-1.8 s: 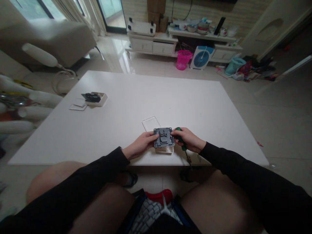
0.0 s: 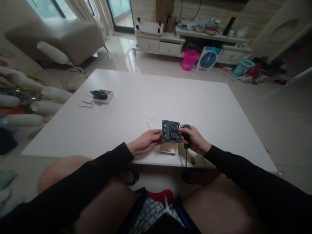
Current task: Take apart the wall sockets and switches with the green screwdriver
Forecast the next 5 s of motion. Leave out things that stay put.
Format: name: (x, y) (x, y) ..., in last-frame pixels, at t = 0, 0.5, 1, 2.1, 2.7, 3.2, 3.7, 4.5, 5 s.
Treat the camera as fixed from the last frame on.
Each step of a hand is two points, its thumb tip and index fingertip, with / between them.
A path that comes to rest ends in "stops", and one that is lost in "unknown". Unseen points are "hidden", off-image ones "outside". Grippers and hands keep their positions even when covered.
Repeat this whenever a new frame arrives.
green-handled screwdriver: (186, 143) (191, 138) (190, 139) (185, 147) (185, 148) (184, 148) (187, 146) (188, 139) (160, 120)
dark socket module with white face: (172, 131) (177, 123) (175, 126) (165, 136) (166, 137) (166, 140) (171, 152) (169, 163) (177, 176)
left hand: (166, 136)/(167, 135) (152, 125)/(153, 125) (158, 123)/(159, 125) (168, 137)/(164, 132) (167, 137)/(165, 132) (162, 140)/(166, 133) (164, 159)/(171, 146) (161, 173)/(167, 163) (165, 186)/(175, 176)
right hand: (177, 129)/(181, 131) (184, 123)/(188, 123) (182, 125)/(186, 125) (170, 136)/(175, 139) (170, 138)/(174, 139) (173, 142)/(175, 140) (180, 155)/(183, 150) (183, 154)/(189, 146) (158, 125)/(157, 126)

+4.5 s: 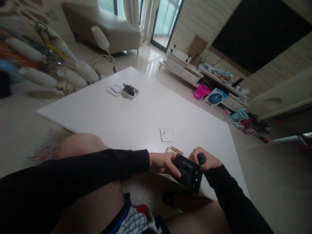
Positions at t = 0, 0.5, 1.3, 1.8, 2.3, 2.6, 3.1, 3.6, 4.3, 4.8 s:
green-handled screwdriver: (201, 159) (173, 133) (169, 131) (207, 152) (204, 170) (207, 165) (192, 156) (189, 158) (187, 156) (190, 154)
dark socket module with white face: (187, 174) (188, 189) (184, 202) (186, 155) (189, 157) (195, 153) (183, 154) (182, 155) stops
left hand: (180, 180)/(183, 173) (179, 194)/(184, 188) (179, 203)/(182, 197) (182, 163)/(188, 155) (180, 160)/(187, 162) (173, 149)/(185, 141) (164, 142)/(167, 132) (163, 141)/(166, 132) (164, 141)/(165, 134) (164, 142)/(168, 137)
right hand: (196, 171)/(199, 165) (170, 136)/(168, 137) (168, 134)/(167, 134) (191, 146)/(191, 149) (189, 161)/(189, 160) (194, 157)/(197, 157) (186, 158)/(187, 159) (184, 159)/(186, 160) (181, 156)/(182, 158) (184, 152)/(185, 156)

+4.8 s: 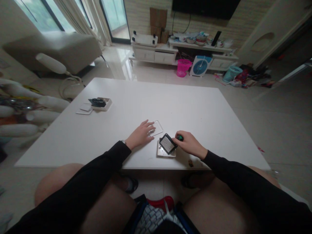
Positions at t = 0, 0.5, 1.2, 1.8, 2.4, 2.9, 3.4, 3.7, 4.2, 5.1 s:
green-handled screwdriver: (180, 138) (181, 139) (181, 138) (184, 137) (184, 138) (190, 147) (195, 143) (194, 143) (195, 141) (182, 141)
white square cover frame: (155, 129) (154, 128) (150, 129) (152, 132) (164, 147) (169, 147) (174, 134) (174, 135) (175, 134) (169, 142)
left hand: (153, 137)/(156, 131) (152, 136)/(151, 138) (152, 137)/(151, 139) (153, 132)/(156, 132) (159, 140)/(160, 136) (160, 140)/(164, 140) (160, 150)/(169, 151) (160, 156)/(169, 157) (155, 148)/(162, 150) (164, 158)/(165, 132)
right hand: (173, 138)/(176, 142) (174, 139)/(177, 143) (175, 139)/(177, 143) (177, 138)/(180, 141) (175, 137)/(178, 141) (174, 140)/(176, 140) (182, 129)/(185, 128) (181, 130)/(184, 129) (182, 130)/(185, 129) (173, 141)/(179, 144)

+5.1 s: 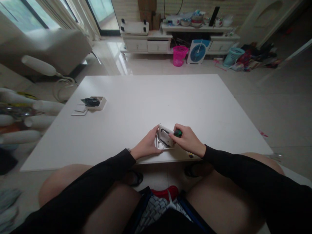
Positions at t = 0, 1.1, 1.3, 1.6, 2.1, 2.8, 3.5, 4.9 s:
green-handled screwdriver: (179, 133) (185, 131) (187, 131) (188, 132) (187, 131) (188, 129) (187, 129) (180, 133)
dark socket module with white face: (165, 138) (132, 115) (110, 113) (72, 126) (66, 129) (58, 134) stops
cream mounting box: (165, 142) (133, 121) (113, 118) (78, 131) (73, 134) (65, 138) stops
white square cover frame: (166, 136) (133, 113) (112, 112) (73, 125) (67, 128) (58, 134) stops
left hand: (163, 151)/(162, 125) (133, 127)/(124, 104) (117, 125)/(107, 106) (86, 136)/(77, 129) unknown
right hand: (170, 134)/(176, 137) (176, 130)/(177, 129) (178, 131)/(179, 131) (179, 131)/(181, 132) (177, 131)/(181, 131) (179, 130)/(183, 129) (179, 129)/(184, 130) (181, 137)/(177, 132)

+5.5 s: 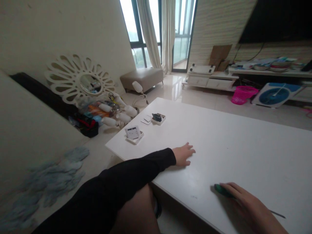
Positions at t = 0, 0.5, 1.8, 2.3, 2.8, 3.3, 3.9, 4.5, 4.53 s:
black switch module: (157, 117) (157, 117) (171, 125) (199, 151) (201, 159) stops
cream mounting box: (159, 120) (159, 120) (174, 130) (202, 159) (209, 166) stops
white switch cover pieces with screws: (147, 120) (147, 120) (147, 120) (147, 120) (147, 120) (148, 119) (161, 127) (185, 143) (185, 143)
right hand: (231, 198)/(218, 189) (228, 200)/(217, 191) (234, 202)/(217, 190) (234, 202)/(219, 193) (237, 204)/(219, 194) (238, 205)/(219, 195) (236, 204)/(220, 197) (231, 203)/(221, 197) (231, 203)/(221, 197)

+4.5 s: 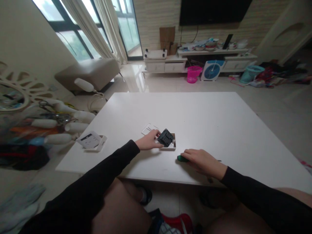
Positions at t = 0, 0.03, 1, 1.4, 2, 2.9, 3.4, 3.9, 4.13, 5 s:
black switch module: (166, 138) (166, 137) (157, 126) (165, 132) (177, 147) (182, 146) (181, 153) (181, 153) (181, 157) (181, 152)
left hand: (162, 146)/(161, 137) (163, 144)/(161, 137) (159, 131)/(155, 129) (159, 139)/(159, 137) (170, 152)/(170, 152) (176, 153)/(176, 143) (183, 162)/(179, 152) (182, 162)/(178, 151) (182, 163)/(179, 154) (181, 155)/(179, 147)
right hand: (190, 160)/(183, 160) (189, 160)/(183, 160) (191, 157)/(187, 159) (190, 158)/(187, 159) (184, 148)/(182, 145) (186, 148)/(183, 143) (183, 159)/(183, 150) (183, 159)/(182, 150) (183, 155)/(183, 153) (183, 156)/(182, 150)

